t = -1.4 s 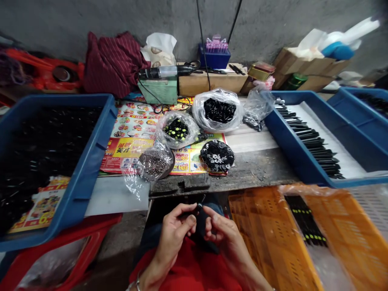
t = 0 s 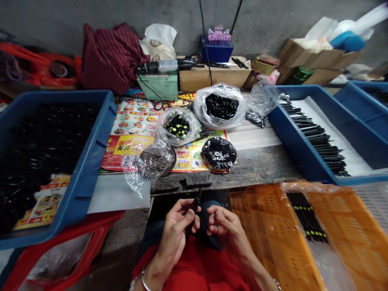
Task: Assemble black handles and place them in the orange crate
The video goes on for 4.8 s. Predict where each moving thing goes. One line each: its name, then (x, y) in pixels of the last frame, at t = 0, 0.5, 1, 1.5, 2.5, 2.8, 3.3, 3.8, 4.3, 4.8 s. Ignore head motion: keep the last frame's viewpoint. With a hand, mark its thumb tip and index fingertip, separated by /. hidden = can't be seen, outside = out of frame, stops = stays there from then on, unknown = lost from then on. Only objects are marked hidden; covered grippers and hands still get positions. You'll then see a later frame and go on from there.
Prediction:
black plastic handle: (196, 213) (187, 210) (180, 204) (185, 200) (204, 202) stops
small black and green insert: hidden hidden hidden (196, 151) (208, 194) stops
left hand: (197, 209)/(194, 203) (186, 207)/(187, 204) (179, 203)/(181, 200) (185, 198)/(186, 194) (203, 203)/(202, 197) (201, 206)/(202, 197) (200, 207)/(204, 200) (199, 207)/(202, 199) (201, 207)/(203, 199) (203, 208)/(202, 198)
right hand: (216, 211)/(208, 212) (205, 160)/(205, 170) (175, 132)/(173, 135) (197, 149)/(196, 150) (213, 194)/(209, 194) (212, 196)/(208, 195) (211, 197)/(208, 195) (209, 198)/(206, 196) (209, 201)/(206, 192) (210, 202)/(209, 195)

